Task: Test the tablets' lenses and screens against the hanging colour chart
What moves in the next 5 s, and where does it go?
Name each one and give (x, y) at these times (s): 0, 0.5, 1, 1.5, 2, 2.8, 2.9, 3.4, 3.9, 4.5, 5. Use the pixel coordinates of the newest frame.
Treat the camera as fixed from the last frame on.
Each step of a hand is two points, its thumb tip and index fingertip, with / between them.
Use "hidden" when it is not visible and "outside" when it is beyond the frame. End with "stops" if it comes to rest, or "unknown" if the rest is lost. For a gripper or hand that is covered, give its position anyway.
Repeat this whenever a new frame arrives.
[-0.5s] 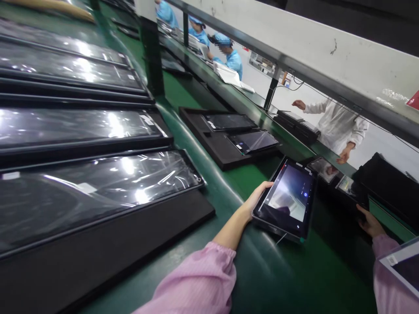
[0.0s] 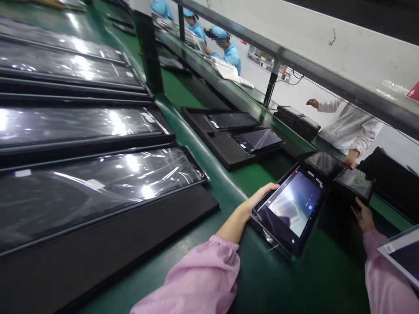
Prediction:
black tablet in clear film: (291, 208) outside outside outside outside outside outside outside outside outside outside
black foam tray with dark tablets: (339, 179) (304, 119) stops
left hand: (278, 186)/(280, 192) (299, 230)/(301, 231) outside/(218, 302) outside/(310, 292) outside/(298, 280) outside/(317, 275) outside/(318, 277) outside/(326, 301) outside/(322, 295) outside/(323, 296) outside/(325, 300)
right hand: (354, 193)/(352, 194) (359, 258)/(342, 255) outside outside outside outside outside outside outside outside unknown

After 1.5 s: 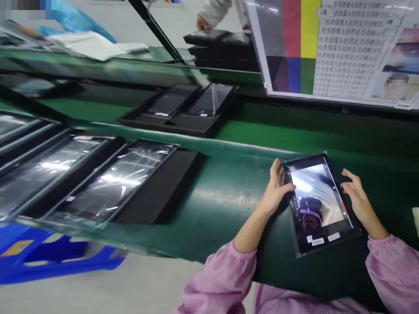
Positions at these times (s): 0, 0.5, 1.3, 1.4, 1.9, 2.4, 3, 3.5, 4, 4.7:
black tablet in clear film: (319, 203) (320, 204) (308, 201) (308, 207) (307, 204) (305, 207) (305, 206) (299, 207) (298, 213) (307, 211)
left hand: (294, 188)/(279, 159) (287, 171)/(275, 160) (279, 163)/(276, 149) (279, 164)/(275, 148) (283, 165)/(276, 152) (282, 164)/(270, 150) (280, 165)/(269, 150) (273, 163)/(267, 149) (267, 161)/(269, 154) (271, 163)/(274, 161)
right hand: (343, 184)/(342, 172) (337, 187)/(337, 172) (336, 195)/(339, 177) (338, 194)/(340, 176) (339, 186)/(327, 179) (337, 190)/(326, 178) (336, 190)/(328, 177) (299, 232)/(284, 214) (340, 192)/(338, 176) (330, 197)/(325, 186)

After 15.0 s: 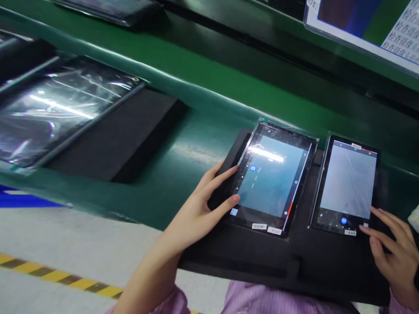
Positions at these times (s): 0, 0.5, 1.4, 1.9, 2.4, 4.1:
black foam tray: (298, 218) (298, 218) (298, 218) (298, 218) (298, 218) (298, 191)
black tablet in clear film: (271, 179) (271, 179) (271, 179) (271, 179) (271, 179) (264, 184)
black tablet in clear film: (348, 186) (348, 186) (348, 186) (348, 186) (348, 186) (338, 188)
left hand: (239, 193)/(237, 167) (238, 194)/(236, 170) (251, 151)/(262, 140) (242, 136)/(254, 125) (255, 141)/(267, 131) (252, 120)/(264, 131)
right hand: (373, 234)/(361, 230) (330, 232)/(320, 222) (337, 233)/(325, 223) unknown

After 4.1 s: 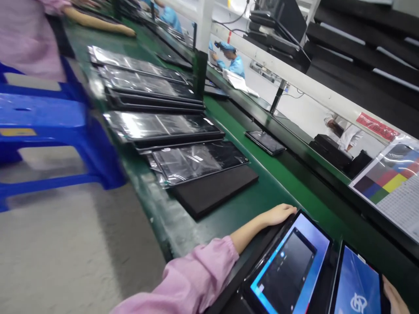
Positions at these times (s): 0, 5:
black foam tray: (324, 283) (367, 255)
black tablet in clear film: (289, 269) (363, 234)
black tablet in clear film: (265, 141) (309, 224)
left hand: (298, 208)/(297, 217) (286, 190)/(286, 199)

